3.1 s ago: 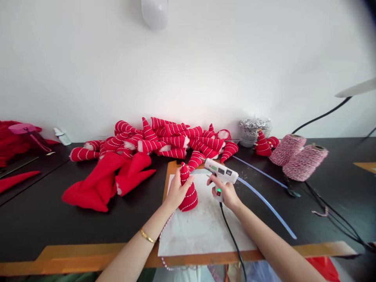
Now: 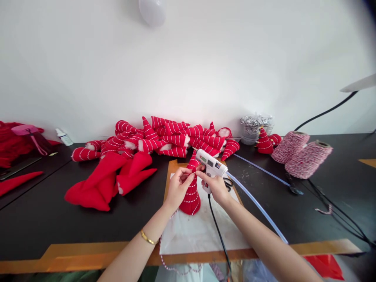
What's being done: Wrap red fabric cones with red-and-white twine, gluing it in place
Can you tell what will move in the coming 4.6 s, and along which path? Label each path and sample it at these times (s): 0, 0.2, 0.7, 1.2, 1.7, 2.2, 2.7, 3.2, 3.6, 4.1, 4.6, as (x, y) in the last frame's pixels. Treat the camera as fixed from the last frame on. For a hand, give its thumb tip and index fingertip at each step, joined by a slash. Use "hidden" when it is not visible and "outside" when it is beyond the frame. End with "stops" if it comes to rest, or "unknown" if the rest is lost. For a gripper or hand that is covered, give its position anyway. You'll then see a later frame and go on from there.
red fabric cone wrapped in twine: (190, 196) (190, 196) (183, 189) (183, 189) (183, 190) stops
white hot glue gun: (213, 165) (213, 166) (206, 172) (201, 176) stops
red-and-white twine strand: (161, 241) (161, 242) (160, 237) (160, 233) (160, 234) stops
left hand: (194, 174)/(191, 175) (194, 175)/(192, 173) (174, 166)/(173, 166) (176, 167)/(176, 168) stops
right hand: (197, 171)/(200, 170) (198, 171)/(201, 171) (192, 176)/(196, 179) (189, 182)/(194, 184) stops

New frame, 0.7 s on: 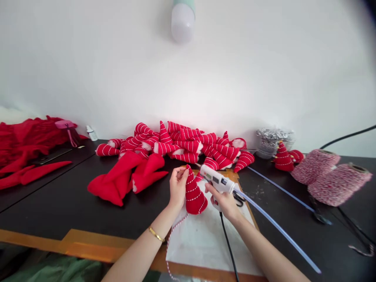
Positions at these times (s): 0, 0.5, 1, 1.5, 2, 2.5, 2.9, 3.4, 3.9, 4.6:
white hot glue gun: (219, 181) (214, 185) (214, 185) (213, 186) (213, 186) (213, 185) (213, 185) (213, 185) (213, 185) (217, 182)
right hand: (205, 183)/(208, 187) (201, 188)/(205, 191) (202, 188)/(204, 189) (201, 189)/(203, 188) (201, 189)/(202, 189) (201, 188)/(204, 190) (201, 189)/(204, 190) (201, 187)/(205, 189) (201, 187)/(205, 189) (205, 184)/(207, 190)

